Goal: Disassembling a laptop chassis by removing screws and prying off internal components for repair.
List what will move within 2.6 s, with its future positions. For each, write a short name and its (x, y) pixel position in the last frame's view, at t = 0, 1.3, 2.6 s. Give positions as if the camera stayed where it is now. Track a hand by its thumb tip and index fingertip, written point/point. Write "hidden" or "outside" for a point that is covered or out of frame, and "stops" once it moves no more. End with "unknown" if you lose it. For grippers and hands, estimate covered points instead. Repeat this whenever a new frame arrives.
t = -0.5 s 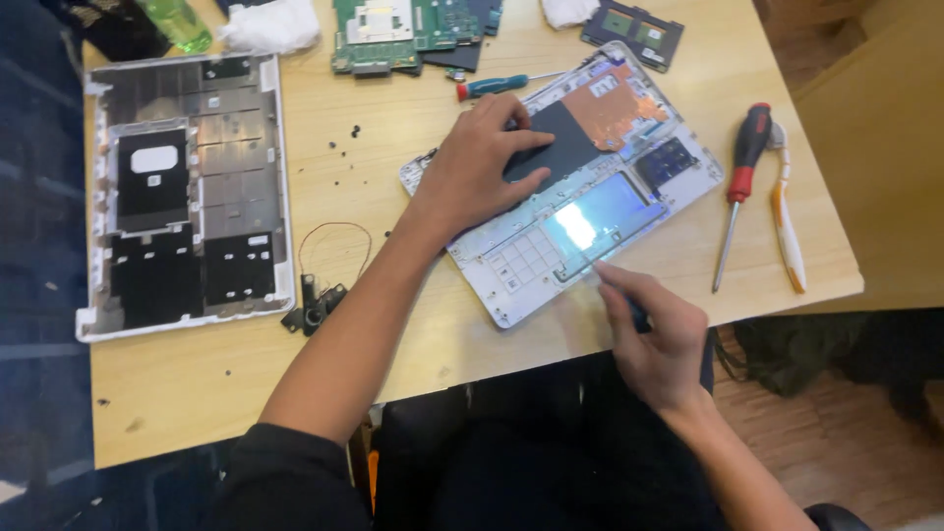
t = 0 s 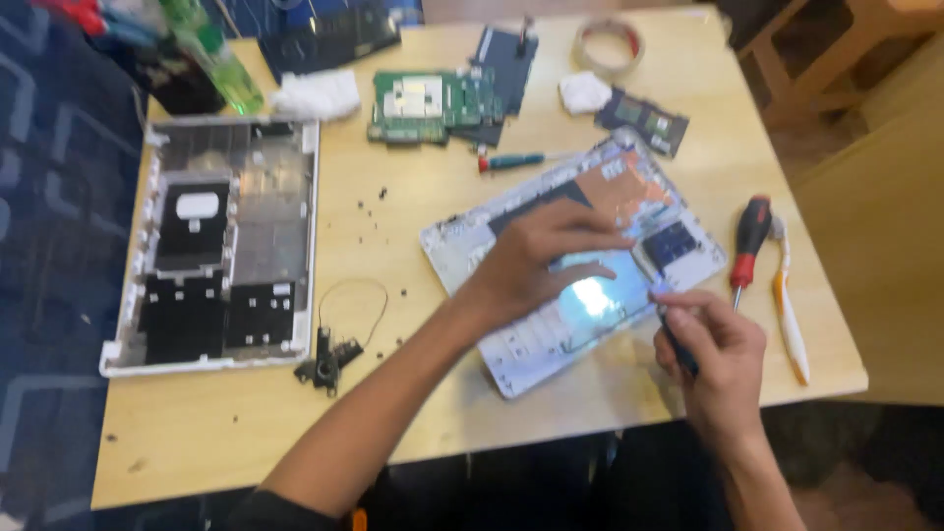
blue-handled precision screwdriver: (667, 324) (604, 369) (589, 331)
left hand: (609, 274)/(630, 243) (543, 214)/(534, 187) (551, 223)/(541, 185)
right hand: (670, 311)/(657, 301) (600, 374)/(595, 358) (583, 334)/(581, 320)

